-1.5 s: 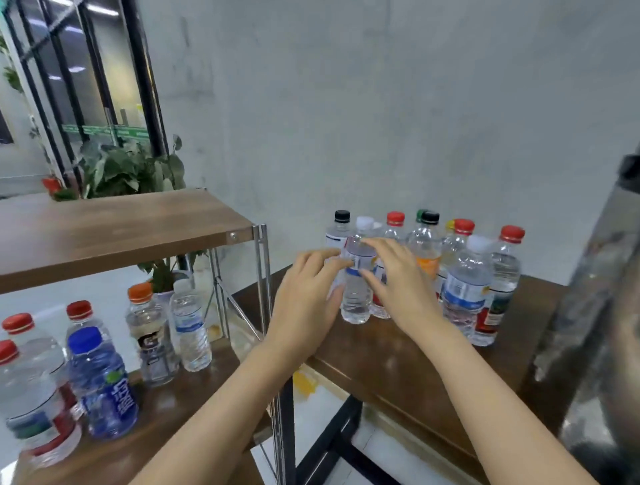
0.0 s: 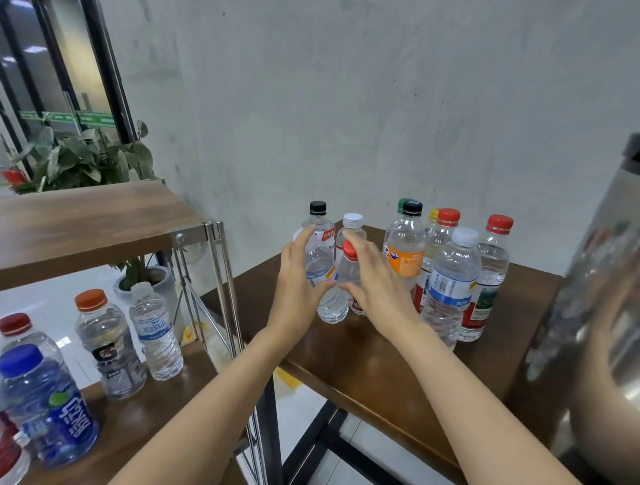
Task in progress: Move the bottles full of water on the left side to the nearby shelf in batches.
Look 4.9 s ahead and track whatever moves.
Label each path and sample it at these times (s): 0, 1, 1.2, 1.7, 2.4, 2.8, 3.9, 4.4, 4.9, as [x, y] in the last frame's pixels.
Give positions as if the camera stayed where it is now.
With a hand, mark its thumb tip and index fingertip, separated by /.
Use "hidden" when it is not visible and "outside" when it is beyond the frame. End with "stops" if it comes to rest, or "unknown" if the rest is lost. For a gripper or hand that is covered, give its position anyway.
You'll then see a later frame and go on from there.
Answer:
white-capped water bottle with blue label: [325, 280] [141, 416] [99, 427] [112, 405] [123, 384] [123, 372] [115, 364] stops
red-capped water bottle: [351, 278] [197, 407] [152, 418] [158, 387] [159, 368] [158, 356] [159, 348] stops
left hand: [337, 277]/[318, 226] [176, 407]/[138, 331] [133, 412]/[96, 338] [132, 389]/[107, 331] [117, 393]/[113, 323] [112, 381]/[105, 313] [133, 401]/[134, 354] [309, 340]/[310, 305] [420, 251]/[411, 197]
right hand: [338, 285]/[345, 229] [173, 410]/[171, 319] [125, 418]/[131, 329] [126, 382]/[141, 322] [154, 376]/[143, 310] [151, 358]/[143, 299] [145, 391]/[122, 335] [354, 315]/[354, 277] [433, 263]/[460, 216]

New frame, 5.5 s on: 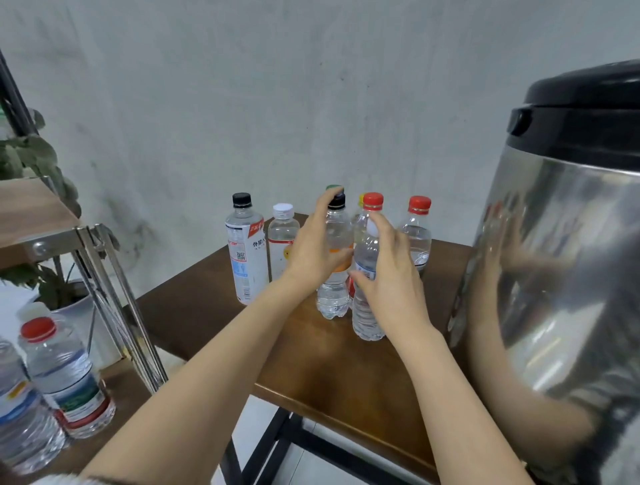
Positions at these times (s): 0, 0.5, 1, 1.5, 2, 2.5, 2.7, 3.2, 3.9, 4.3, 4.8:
black-capped bottle with orange label: [336, 258] [296, 289] [124, 415] outside outside outside outside outside outside stops
white-capped water bottle with blue label: [368, 280] [343, 295] [211, 386] outside outside outside outside outside outside stops
left hand: [353, 251]/[342, 192] [316, 289]/[295, 221] [150, 411]/[88, 312] outside outside outside outside outside outside [153, 391]/[149, 350] [258, 240]/[247, 193]
right hand: [350, 268]/[370, 212] [324, 303]/[333, 244] [171, 402]/[154, 314] outside outside outside outside outside outside [191, 358]/[181, 310] [283, 243]/[276, 198]

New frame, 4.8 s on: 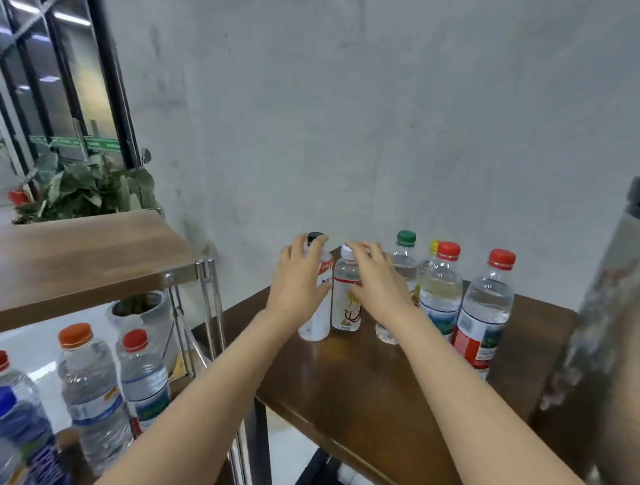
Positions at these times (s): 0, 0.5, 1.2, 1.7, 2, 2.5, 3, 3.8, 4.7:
black-capped bottle with white label: [317, 288] [314, 287] [306, 300] [271, 385] [175, 479] [92, 484] [91, 474] [88, 451] [85, 438]
white-capped bottle with yellow fruit label: [347, 289] [347, 291] [339, 303] [336, 362] [270, 423] [162, 460] [152, 454] [147, 435] [149, 419]
left hand: [329, 280]/[324, 235] [328, 280]/[321, 233] [319, 297]/[309, 250] [293, 383]/[284, 320] [207, 465]/[166, 386] [125, 468]/[86, 401] [121, 460]/[90, 396] [104, 460]/[85, 384] outside/[150, 434]
right hand: [351, 284]/[349, 240] [346, 290]/[338, 234] [331, 308]/[336, 263] [318, 369]/[328, 308] [239, 435]/[256, 349] [136, 472]/[139, 396] [134, 466]/[119, 418] [139, 447]/[129, 385] outside/[168, 454]

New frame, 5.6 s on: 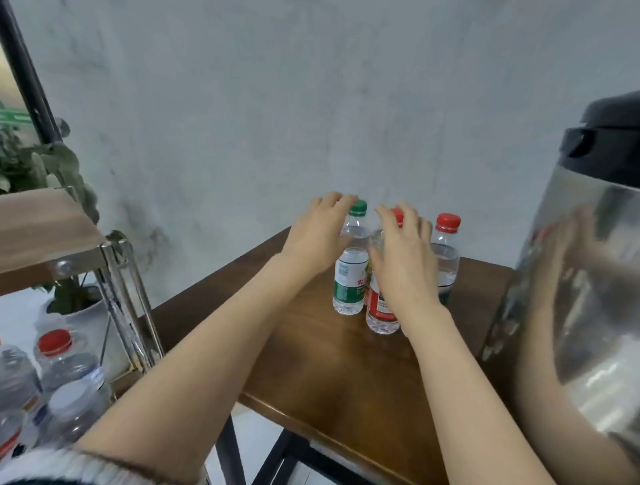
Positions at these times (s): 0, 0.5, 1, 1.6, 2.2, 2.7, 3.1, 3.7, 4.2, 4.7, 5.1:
green-capped water bottle: [351, 260] [351, 262] [333, 272] [218, 383] outside outside outside outside outside outside outside
red-capped water bottle: [383, 275] [381, 276] [367, 281] [296, 372] outside outside outside outside outside outside outside
left hand: [353, 230]/[355, 195] [362, 253]/[361, 205] [341, 273]/[333, 219] [247, 380]/[211, 290] outside outside outside outside outside outside outside
right hand: [375, 244]/[381, 204] [366, 253]/[384, 207] [349, 279]/[364, 225] [260, 372]/[277, 281] outside outside outside outside outside outside outside

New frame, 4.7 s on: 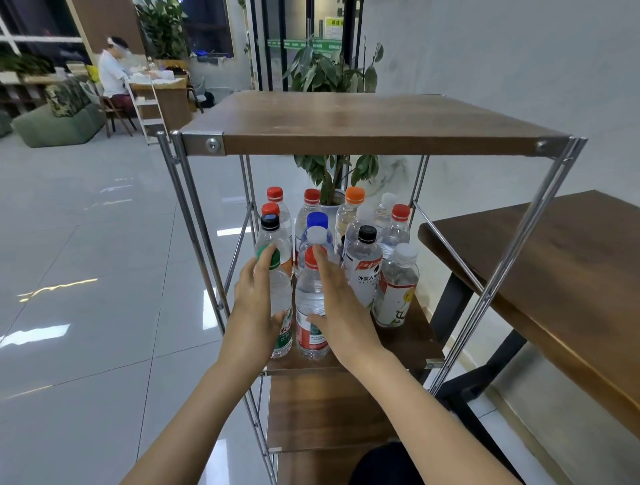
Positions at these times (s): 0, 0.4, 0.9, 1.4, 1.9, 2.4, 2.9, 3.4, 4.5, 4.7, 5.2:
green-capped water bottle: [279, 303] [294, 297] stops
yellow-capped bottle with orange label: outside outside outside outside outside outside outside outside [375, 302] [372, 300] [365, 300]
red-capped water bottle: outside outside outside outside outside outside outside outside [425, 313] [418, 305] [407, 298]
left hand: [291, 313]/[274, 245] [321, 324]/[329, 273] [635, 308]/outside outside outside outside outside outside [387, 311]/[393, 260] [386, 303]/[385, 254] [383, 315]/[356, 266]
right hand: [305, 308]/[317, 242] [372, 315]/[376, 258] outside outside outside outside outside outside [400, 300]/[438, 246] [396, 296]/[434, 242] [394, 316]/[428, 270]

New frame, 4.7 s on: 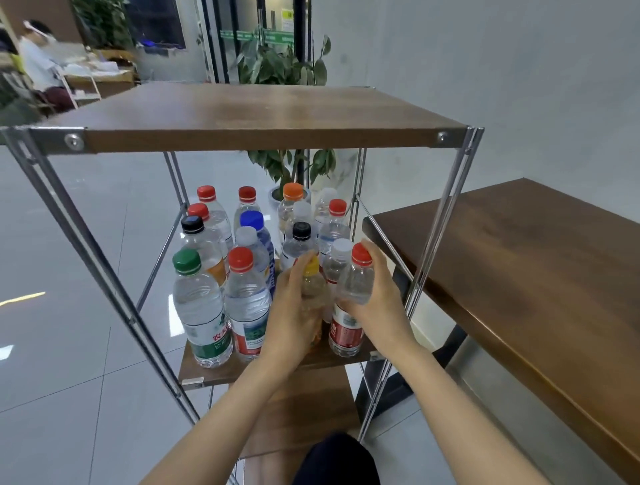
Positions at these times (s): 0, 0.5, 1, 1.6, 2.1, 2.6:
left hand: [322, 301]/[314, 251] [320, 313]/[287, 266] [270, 359]/[181, 343] [281, 341]/[196, 322] [256, 336]/[184, 328] [260, 343]/[184, 325]
right hand: [330, 293]/[362, 236] [333, 312]/[363, 264] [298, 348]/[359, 305] [293, 342]/[358, 303] [301, 341]/[354, 300] [303, 341]/[358, 296]

